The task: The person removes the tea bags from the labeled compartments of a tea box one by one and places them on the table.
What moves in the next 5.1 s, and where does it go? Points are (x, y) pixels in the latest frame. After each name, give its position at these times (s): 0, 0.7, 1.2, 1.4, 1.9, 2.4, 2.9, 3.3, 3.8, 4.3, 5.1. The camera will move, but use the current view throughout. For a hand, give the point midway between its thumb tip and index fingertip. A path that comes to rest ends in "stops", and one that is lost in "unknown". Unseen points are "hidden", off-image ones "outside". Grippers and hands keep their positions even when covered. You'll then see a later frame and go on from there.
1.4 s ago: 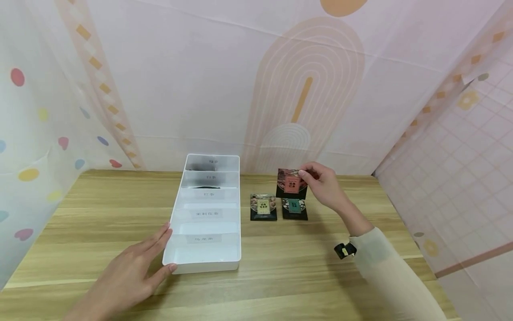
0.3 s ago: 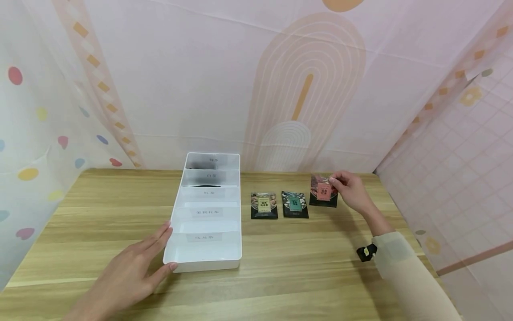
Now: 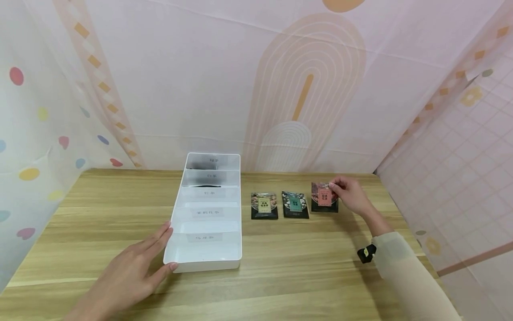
right hand: (316, 186) (316, 192) (315, 193) (314, 194) (313, 194) (316, 193) (318, 189) (315, 185) (307, 180) (290, 178) unknown

